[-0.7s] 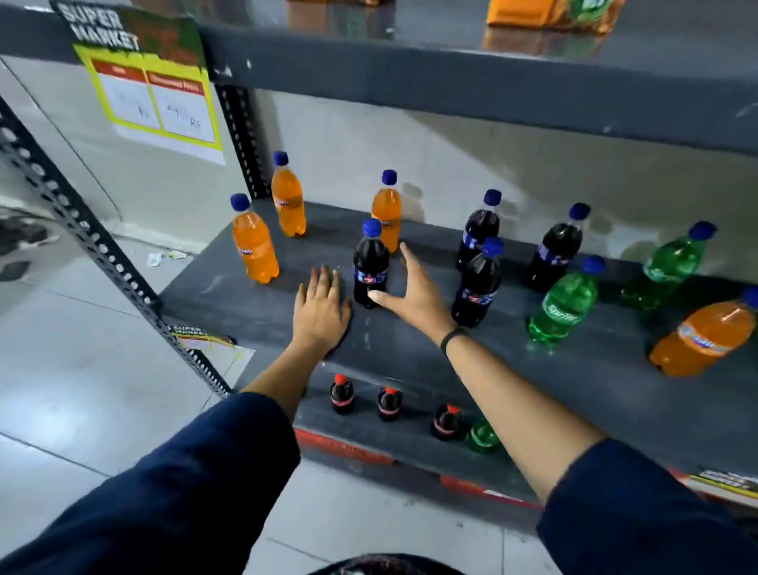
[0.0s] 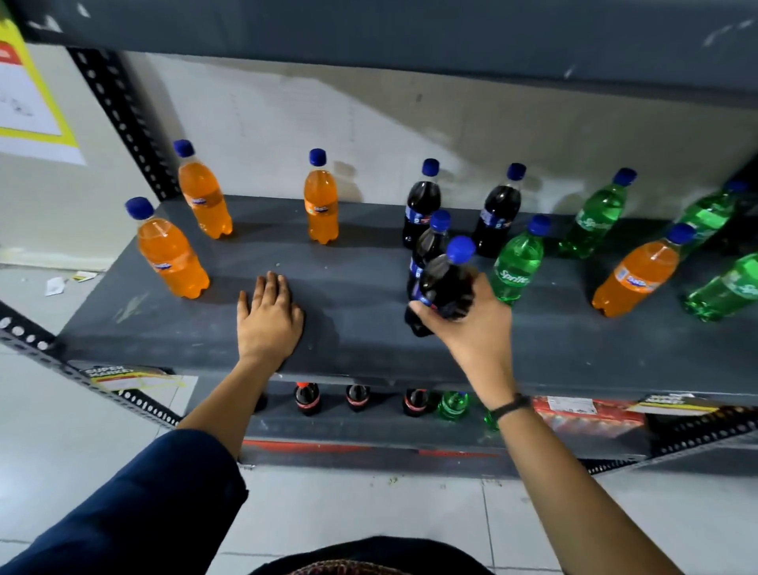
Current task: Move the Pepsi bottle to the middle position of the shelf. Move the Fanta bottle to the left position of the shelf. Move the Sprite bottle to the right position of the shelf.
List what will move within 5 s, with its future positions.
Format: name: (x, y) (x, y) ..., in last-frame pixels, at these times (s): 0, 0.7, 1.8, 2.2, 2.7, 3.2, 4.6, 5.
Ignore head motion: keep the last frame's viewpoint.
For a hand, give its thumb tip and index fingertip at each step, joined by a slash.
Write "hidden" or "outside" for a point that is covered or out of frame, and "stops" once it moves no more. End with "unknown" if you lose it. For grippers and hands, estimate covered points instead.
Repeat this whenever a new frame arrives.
Pepsi bottle with blue cap: (447, 287) (481, 295) stops
orange Fanta bottle: (638, 275) (638, 275) (422, 324) (319, 253) (306, 262) stops
green Sprite bottle: (519, 263) (519, 263) (519, 263) (519, 263) (519, 263) (519, 263) (647, 277) (646, 278)
left hand: (293, 303)/(277, 275) (293, 304)/(277, 275) (289, 303)/(271, 277) (285, 302)/(267, 277) (286, 304)/(268, 281) (397, 312)/(385, 290) (393, 303)/(384, 278) (394, 303)/(385, 277)
right hand: (419, 302)/(454, 270) (517, 302)/(576, 282) (390, 350)/(415, 306) (299, 280)/(321, 245) (321, 295)/(343, 251) (520, 338)/(542, 316) (606, 302)/(641, 275) (523, 347)/(546, 305)

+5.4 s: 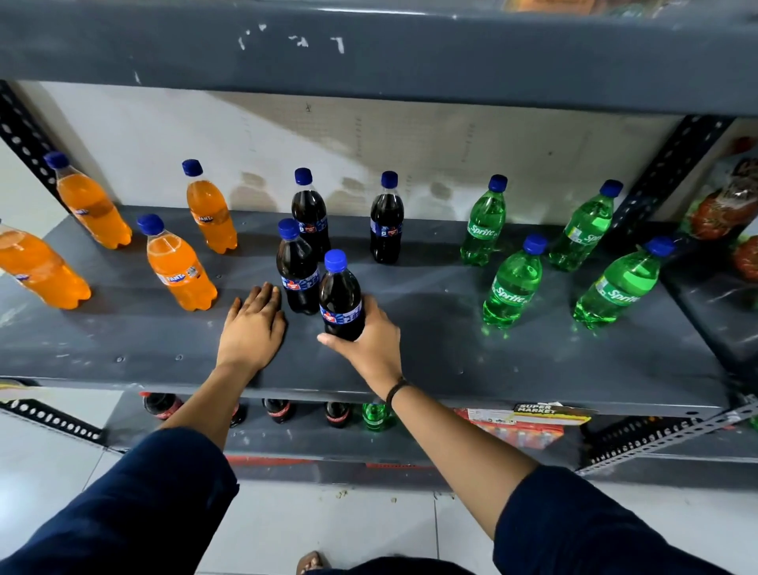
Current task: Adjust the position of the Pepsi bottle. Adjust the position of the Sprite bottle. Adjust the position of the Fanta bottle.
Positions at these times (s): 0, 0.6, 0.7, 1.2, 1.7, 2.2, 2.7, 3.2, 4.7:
Pepsi bottle with blue cap: (341, 301) (394, 273) (394, 276) (395, 278) (389, 277) stops
left hand: (279, 312)/(273, 285) (280, 311)/(272, 285) (291, 313)/(272, 282) (320, 306)/(281, 288) (318, 306)/(283, 290) (401, 350)/(368, 332) (521, 329)/(486, 287) (521, 317)/(485, 293) (73, 296)/(12, 283)
right hand: (320, 337)/(350, 303) (372, 310)/(396, 281) (368, 310)/(401, 275) (368, 304)/(410, 294) (371, 307)/(405, 285) (536, 330)/(561, 339) (582, 325)/(630, 301) (574, 318)/(603, 300) (176, 310)/(211, 268)

